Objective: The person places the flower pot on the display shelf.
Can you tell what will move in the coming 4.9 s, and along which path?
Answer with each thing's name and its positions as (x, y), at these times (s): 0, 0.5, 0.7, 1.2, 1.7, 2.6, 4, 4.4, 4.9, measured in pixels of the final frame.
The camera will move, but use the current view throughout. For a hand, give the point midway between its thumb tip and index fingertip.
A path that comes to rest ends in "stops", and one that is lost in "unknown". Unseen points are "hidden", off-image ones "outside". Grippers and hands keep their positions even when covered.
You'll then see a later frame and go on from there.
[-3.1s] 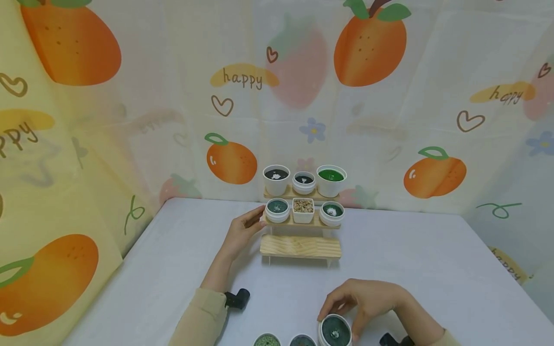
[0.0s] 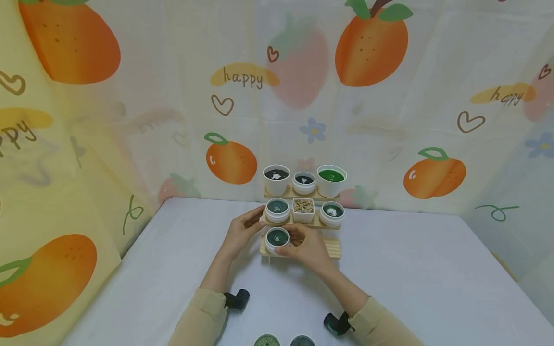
right hand: (274, 238) (274, 238) (274, 238) (276, 237) (282, 238) (288, 257) (297, 339) (298, 343) (296, 345)

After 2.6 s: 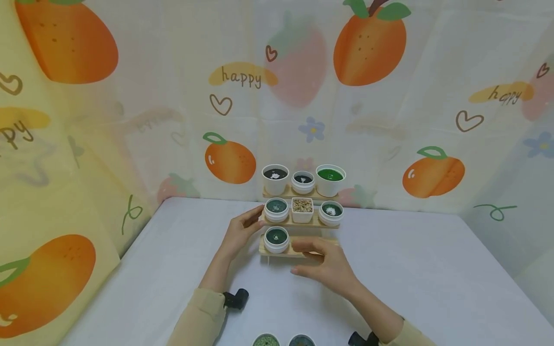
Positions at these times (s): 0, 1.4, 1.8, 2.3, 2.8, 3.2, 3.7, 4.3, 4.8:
white round pot with teal top and orange center: (301, 341) (301, 341) (301, 341) (301, 341) (301, 342) (300, 342) (302, 337) (305, 309) (308, 274)
right hand: (287, 257) (296, 339) (296, 342) (295, 345) outside (294, 345) (295, 337) (299, 305) (303, 271)

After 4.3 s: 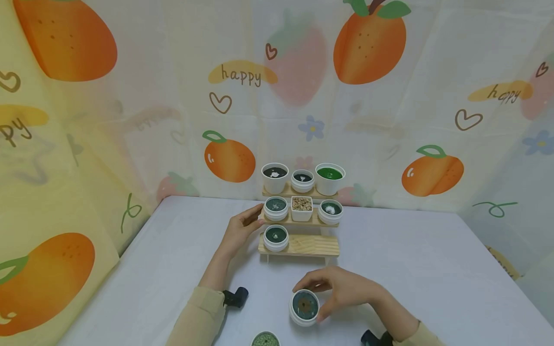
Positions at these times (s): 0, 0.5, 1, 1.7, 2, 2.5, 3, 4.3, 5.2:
white round pot with teal top and orange center: (305, 308) (308, 273) (304, 246) (303, 238) stops
right hand: (298, 303) (302, 269) (299, 244) (299, 237) (298, 237) (298, 237) (298, 236) (308, 242) (284, 271)

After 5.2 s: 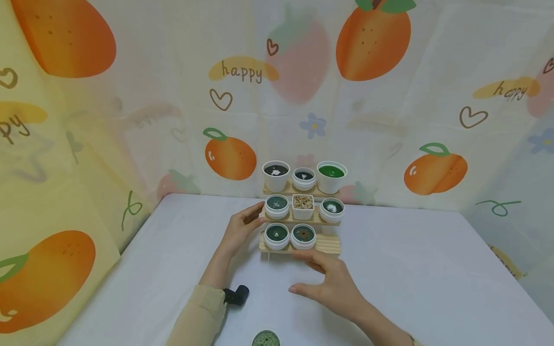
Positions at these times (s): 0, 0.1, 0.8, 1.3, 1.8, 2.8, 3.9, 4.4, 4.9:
white round pot with light green speckled top: (266, 339) (266, 339) (266, 339) (266, 339) (266, 339) (274, 326) (315, 268) (329, 255) (331, 243)
right hand: (284, 270) (279, 279) (259, 322) (257, 337) (258, 343) (269, 323) (309, 265) (322, 251) (325, 239)

